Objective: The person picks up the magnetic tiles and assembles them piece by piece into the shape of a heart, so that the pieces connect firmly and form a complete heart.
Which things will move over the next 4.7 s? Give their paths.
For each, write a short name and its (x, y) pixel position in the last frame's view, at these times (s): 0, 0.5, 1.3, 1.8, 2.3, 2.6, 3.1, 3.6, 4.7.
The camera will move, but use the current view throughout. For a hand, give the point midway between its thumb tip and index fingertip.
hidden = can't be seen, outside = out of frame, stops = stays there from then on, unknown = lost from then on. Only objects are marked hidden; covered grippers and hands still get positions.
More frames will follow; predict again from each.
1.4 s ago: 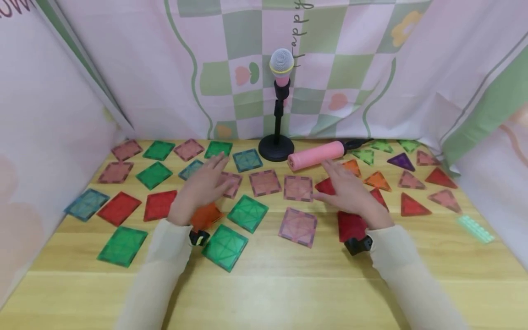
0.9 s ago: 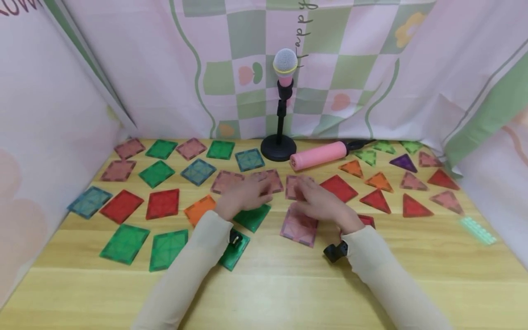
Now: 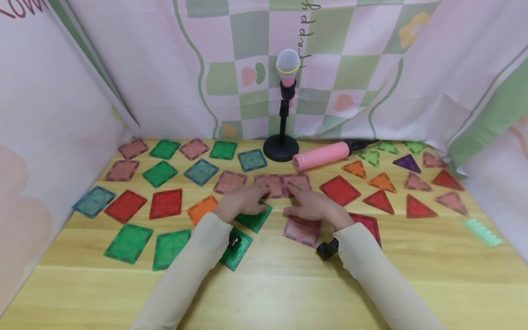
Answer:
pink square magnetic tile: (302, 229) (300, 227) (298, 213) stops
green square magnetic tile: (255, 217) (255, 217) (255, 217) (258, 216) (267, 214) stops
left hand: (282, 197) (280, 198) (280, 199) (282, 204) (277, 214) (283, 226) (286, 224) unknown
right hand: (296, 196) (303, 212) (310, 217) (311, 212) (310, 213) (309, 212) (309, 213) (307, 212) (341, 187)

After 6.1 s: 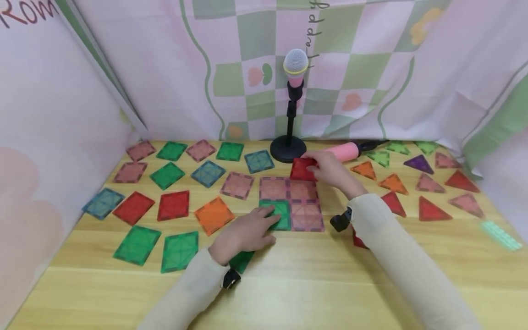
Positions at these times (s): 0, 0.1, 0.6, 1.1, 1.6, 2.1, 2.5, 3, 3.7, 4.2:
pink square magnetic tile: (238, 185) (238, 185) (238, 185) (238, 185) (238, 185) (242, 187) (243, 188) (258, 172) (276, 169) (276, 168)
left hand: (290, 227) (290, 226) (290, 226) (287, 221) (258, 186) (254, 187) (253, 187) (269, 165) (289, 162) (288, 162)

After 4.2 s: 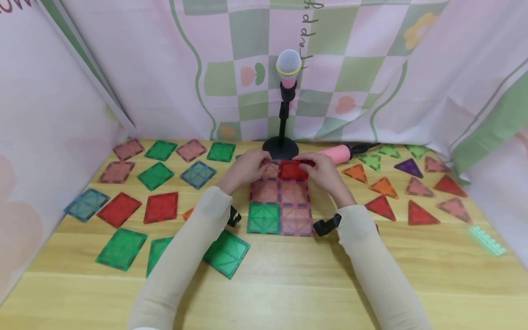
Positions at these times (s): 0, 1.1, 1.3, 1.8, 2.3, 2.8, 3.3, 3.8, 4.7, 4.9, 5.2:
green square magnetic tile: (226, 254) (226, 254) (226, 254) (237, 256) (241, 227) (250, 179) (254, 180) stops
orange square magnetic tile: (188, 214) (188, 214) (188, 214) (188, 214) (188, 214) (188, 214) (188, 214) (188, 214) (209, 216) (210, 217) (222, 219)
left hand: (280, 163) (241, 225) (244, 250) (251, 257) (256, 223) (259, 177) (262, 174) (251, 176) (221, 216) (221, 218) (232, 217)

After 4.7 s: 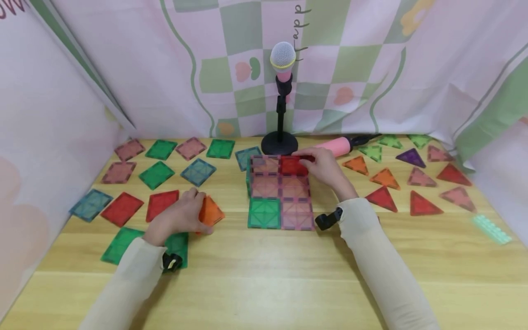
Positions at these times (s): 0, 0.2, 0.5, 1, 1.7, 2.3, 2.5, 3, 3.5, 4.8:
pink square magnetic tile: (266, 187) (266, 187) (266, 187) (266, 187) (266, 187) (264, 186) (266, 186) (274, 188) (284, 194) (291, 196)
pink square magnetic tile: (295, 187) (295, 187) (295, 187) (295, 187) (295, 187) (291, 197) (289, 202) (282, 215) (287, 221) (293, 226)
pink square magnetic tile: (297, 214) (297, 214) (297, 214) (297, 214) (297, 214) (279, 224) (268, 226) (251, 222) (253, 221) (260, 225)
green square magnetic tile: (264, 213) (264, 213) (264, 213) (264, 213) (264, 213) (250, 209) (245, 205) (245, 195) (254, 193) (261, 196)
red square magnetic tile: (294, 165) (294, 166) (294, 166) (294, 165) (293, 165) (296, 175) (298, 184) (300, 203) (306, 214) (315, 220)
pink square magnetic tile: (266, 165) (266, 165) (266, 165) (266, 165) (266, 165) (270, 164) (276, 166) (290, 175) (302, 184) (309, 186)
green square magnetic tile: (249, 179) (249, 179) (249, 179) (249, 179) (249, 179) (249, 172) (253, 169) (268, 168) (281, 172) (292, 173)
orange square magnetic tile: (210, 213) (211, 214) (222, 216) (246, 204) (245, 202) (234, 194) (231, 186) (241, 174) (253, 172) (261, 173)
left hand: (221, 212) (221, 215) (232, 213) (257, 204) (260, 196) (244, 197) (239, 190) (245, 173) (257, 170) (253, 156)

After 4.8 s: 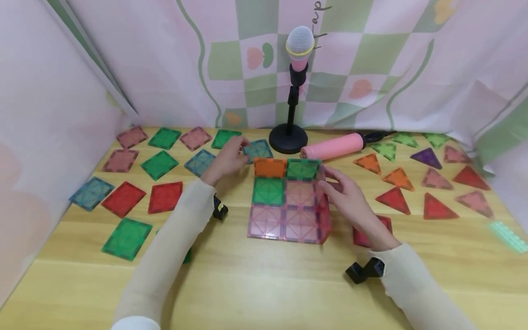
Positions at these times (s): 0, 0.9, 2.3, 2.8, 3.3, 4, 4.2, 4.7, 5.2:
blue square magnetic tile: (258, 150) (257, 151) (251, 182) stops
green square magnetic tile: (187, 256) (187, 256) (187, 256) (187, 256) (187, 256) (173, 252) (180, 251) (233, 226) (249, 219)
left hand: (261, 150) (269, 151) (263, 178) (261, 179) (225, 186) (198, 245) (203, 243) (247, 214) (258, 211)

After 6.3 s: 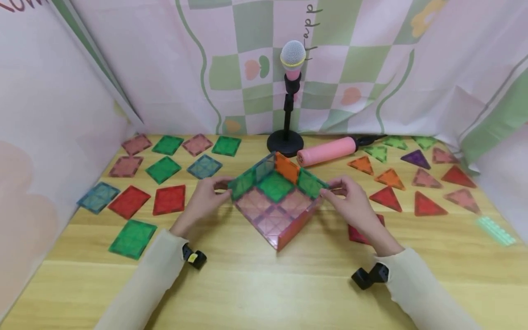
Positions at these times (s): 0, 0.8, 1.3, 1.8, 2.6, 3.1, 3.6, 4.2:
pink square magnetic tile: (274, 225) (260, 212) stops
pink square magnetic tile: (253, 204) (259, 191) stops
green square magnetic tile: (275, 187) (288, 191) stops
red square magnetic tile: (288, 235) (260, 229) stops
pink square magnetic tile: (308, 215) (299, 228) stops
green square magnetic tile: (311, 184) (314, 208) stops
orange square magnetic tile: (286, 168) (306, 178) stops
blue square magnetic tile: (265, 168) (287, 169) stops
green square magnetic tile: (243, 184) (258, 169) stops
red square magnetic tile: (169, 200) (169, 200) (169, 200) (169, 200) (169, 200) (169, 200) (173, 198) (205, 193)
left hand: (244, 185) (260, 164) (260, 164) (260, 165) (251, 169) (202, 181) (196, 197) (225, 186)
right hand: (334, 187) (322, 178) stops

